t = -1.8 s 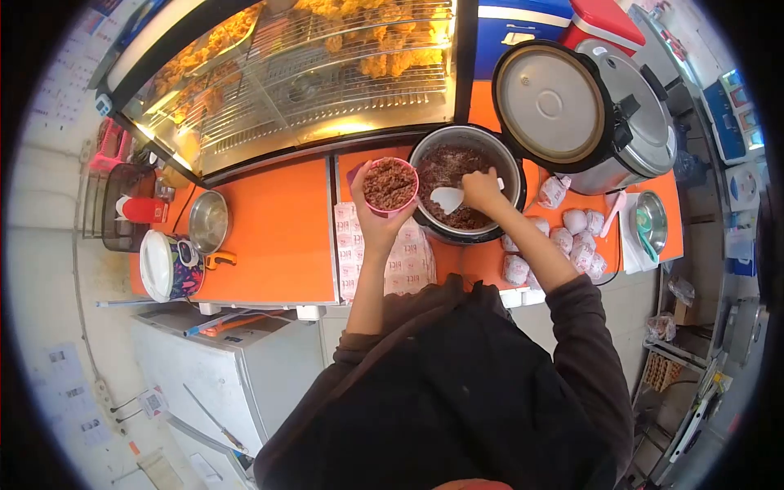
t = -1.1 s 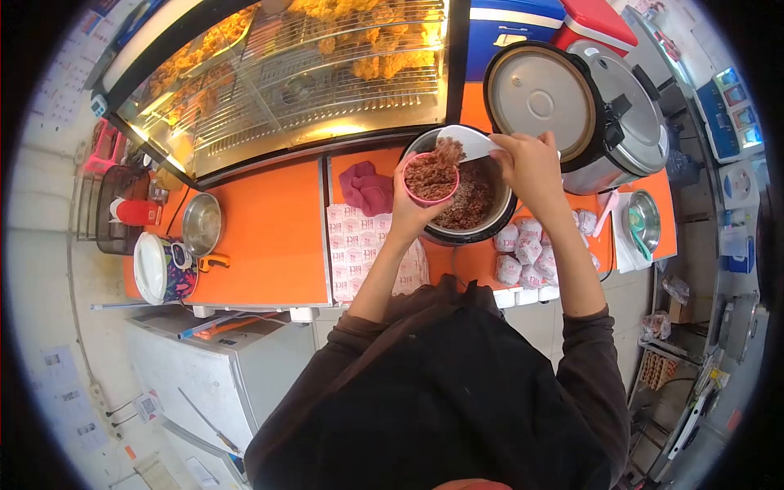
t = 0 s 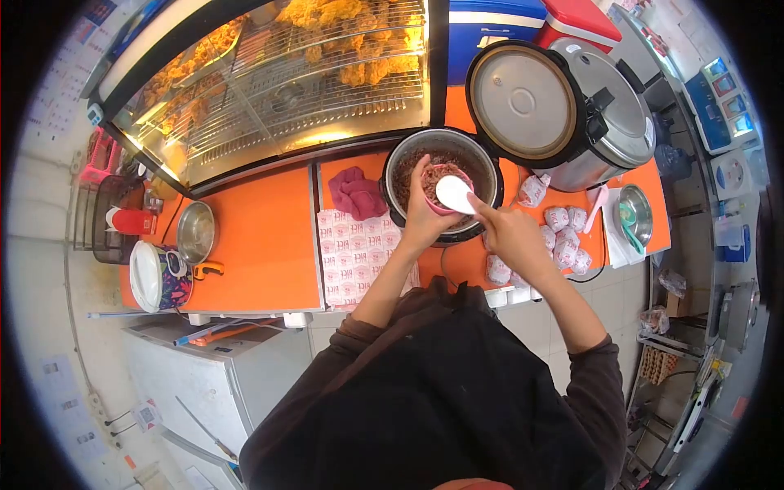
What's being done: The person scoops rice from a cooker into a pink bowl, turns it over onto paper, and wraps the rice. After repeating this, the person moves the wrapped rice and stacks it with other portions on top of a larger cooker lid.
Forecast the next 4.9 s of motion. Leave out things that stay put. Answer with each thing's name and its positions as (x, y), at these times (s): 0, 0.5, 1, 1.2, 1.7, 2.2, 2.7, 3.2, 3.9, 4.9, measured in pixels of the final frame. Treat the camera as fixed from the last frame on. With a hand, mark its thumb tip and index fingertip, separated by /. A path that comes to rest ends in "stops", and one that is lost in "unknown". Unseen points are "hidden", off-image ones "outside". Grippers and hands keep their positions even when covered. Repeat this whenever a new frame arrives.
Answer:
small pink bowl: (446, 189) (453, 195) (444, 200) (447, 199) (411, 201) (382, 255) (357, 251) (463, 253) (472, 254) (472, 254)
white rice paddle: (458, 197) (462, 171) (449, 201) (463, 186) (455, 187) (441, 183) stops
molded portion of red rice: (441, 181) (452, 194) (448, 198) (446, 200) (409, 201) (371, 257) (360, 257) (349, 258) stops
left hand: (470, 216)/(434, 161) (468, 222)/(420, 159) (457, 225)/(439, 171) (458, 225)/(444, 168) (432, 232)/(396, 169) (350, 295)/(347, 279) (341, 306)/(346, 287) (337, 303)/(343, 292) (338, 297)/(335, 294) (325, 299)/(332, 297)
right hand: (481, 220)/(473, 197) (475, 187)/(470, 177) (471, 220)/(465, 208) (480, 203)/(472, 192) (465, 187)/(463, 171) (387, 242)/(372, 240) (341, 264)/(340, 245) (429, 264)/(448, 255) (377, 300)/(378, 292) (401, 296)/(397, 293)

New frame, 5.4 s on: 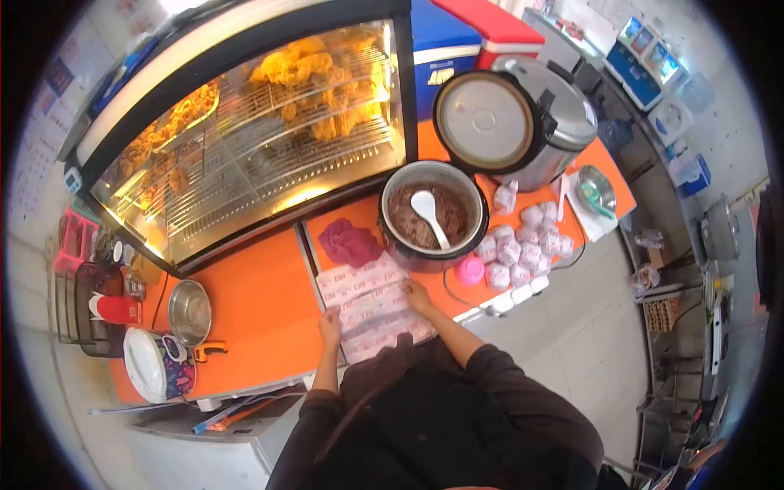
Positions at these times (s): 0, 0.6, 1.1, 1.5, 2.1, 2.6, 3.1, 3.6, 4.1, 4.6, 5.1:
left hand: (338, 306)/(340, 310) (371, 336)/(373, 315) (380, 338)/(372, 311) (380, 336)/(372, 310) (383, 335)/(371, 309) (383, 337)/(369, 310) (384, 337)/(370, 313) (378, 338)/(374, 324) (357, 333)/(357, 324) (348, 302)/(348, 294) (356, 324)/(354, 319)
right hand: (402, 282)/(403, 277) (384, 288)/(376, 267) (382, 292)/(368, 266) (377, 292)/(366, 269) (368, 284)/(357, 267) (379, 277)/(366, 263) (365, 306)/(365, 303) (375, 325)/(368, 318) (391, 322)/(383, 313) (379, 290)/(377, 285) (383, 314)/(381, 306)

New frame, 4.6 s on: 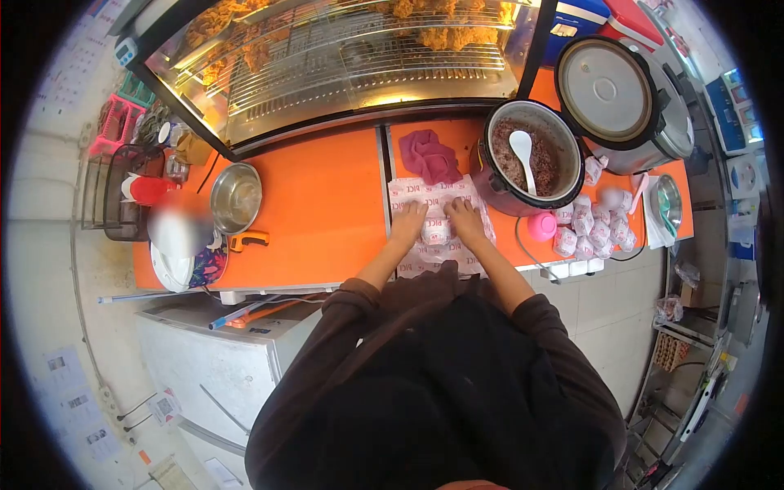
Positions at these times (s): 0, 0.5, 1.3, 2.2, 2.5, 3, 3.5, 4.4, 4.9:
small pink bowl: (543, 225) (543, 225) (543, 225) (543, 225) (543, 225) hidden hidden (553, 274) (575, 305)
white rice paddle: (523, 153) (523, 153) (523, 153) (523, 153) (523, 153) (538, 140) (533, 143) (592, 256) (594, 319)
printed rice wrapping paper: (436, 229) (436, 235) (429, 237) (615, 197) (635, 188) hidden hidden hidden hidden
left hand: (418, 219)/(420, 210) (420, 244)/(420, 239) (431, 265)/(416, 226) (472, 256)/(468, 213) (485, 217)/(485, 207) (553, 241)/(568, 239) (549, 234)/(554, 219) (576, 270)/(588, 254) (560, 318)/(576, 309)
right hand: (454, 216)/(454, 210) (450, 242)/(452, 232) (426, 217)/(421, 223) (600, 183)/(605, 189) (548, 147)/(549, 141) (548, 144)/(552, 130) (537, 154)/(540, 159) (575, 265)/(566, 273) (577, 322)/(566, 323)

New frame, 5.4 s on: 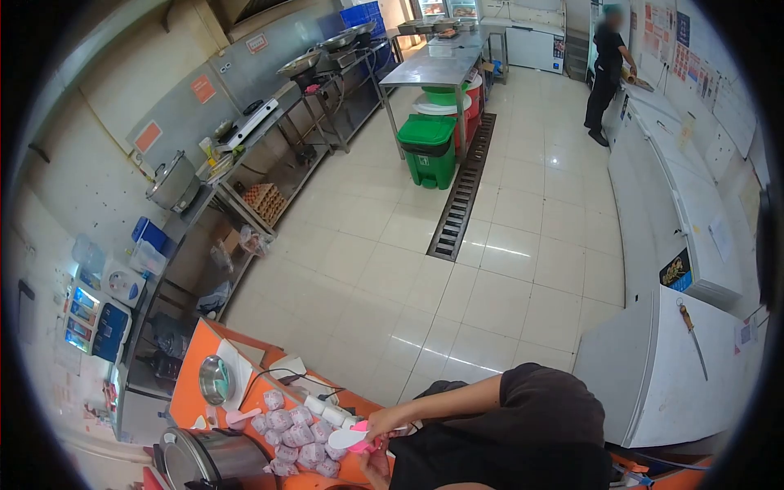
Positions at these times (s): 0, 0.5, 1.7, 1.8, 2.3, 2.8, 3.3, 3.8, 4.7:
small pink bowl: (361, 439) (362, 448) hidden hidden hidden hidden hidden outside outside

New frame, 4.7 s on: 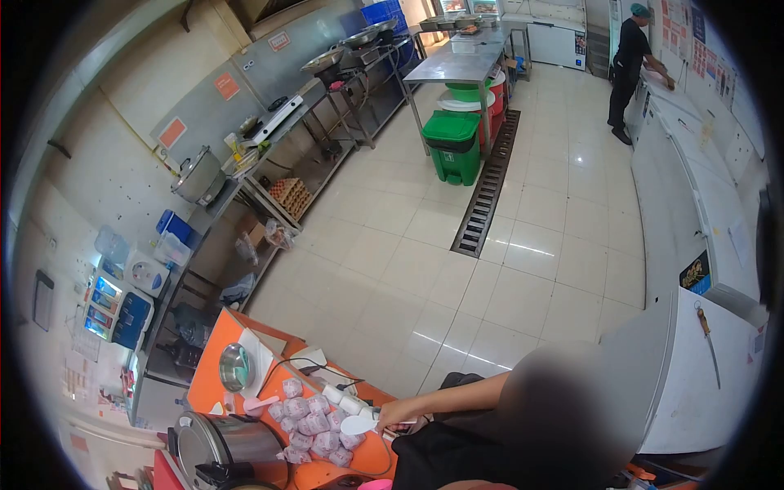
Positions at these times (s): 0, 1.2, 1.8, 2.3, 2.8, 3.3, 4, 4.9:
small pink bowl: (375, 485) (367, 472) (348, 464) (354, 471) (361, 484) outside outside outside
white rice paddle: (361, 424) (372, 414) (374, 415) (360, 422) (379, 428) outside outside outside
left hand: (367, 448)/(336, 444) (381, 464)/(348, 460) (366, 458)/(331, 459) (372, 468)/(338, 468) (375, 474)/outside outside outside outside
right hand: (375, 432)/(382, 437) (387, 421)/(392, 428) (390, 424)/(395, 429) (374, 433)/(386, 432) (361, 431)/(365, 436) outside outside outside

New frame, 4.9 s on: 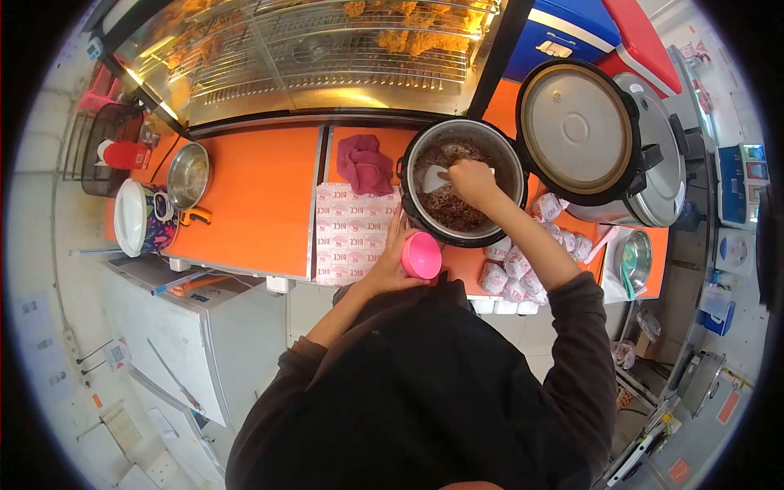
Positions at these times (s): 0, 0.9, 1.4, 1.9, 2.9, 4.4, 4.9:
small pink bowl: (421, 256) (421, 257) (418, 255) (417, 259) (417, 258) (376, 233) (388, 235)
white rice paddle: (439, 178) (430, 182) (435, 179) (465, 145) (461, 189) (459, 209) (440, 186)
left hand: (430, 281)/(422, 231) (428, 283)/(422, 232) (426, 278)/(421, 229) (422, 284)/(420, 234) (421, 288)/(419, 231) (392, 261)/(366, 209) (407, 260)/(374, 199)
right hand: (455, 185)/(446, 180) (445, 187)/(443, 185) (458, 190)/(443, 178) (485, 150)/(486, 148) (473, 192)/(468, 189) (470, 201)/(474, 198) (445, 187)/(450, 181)

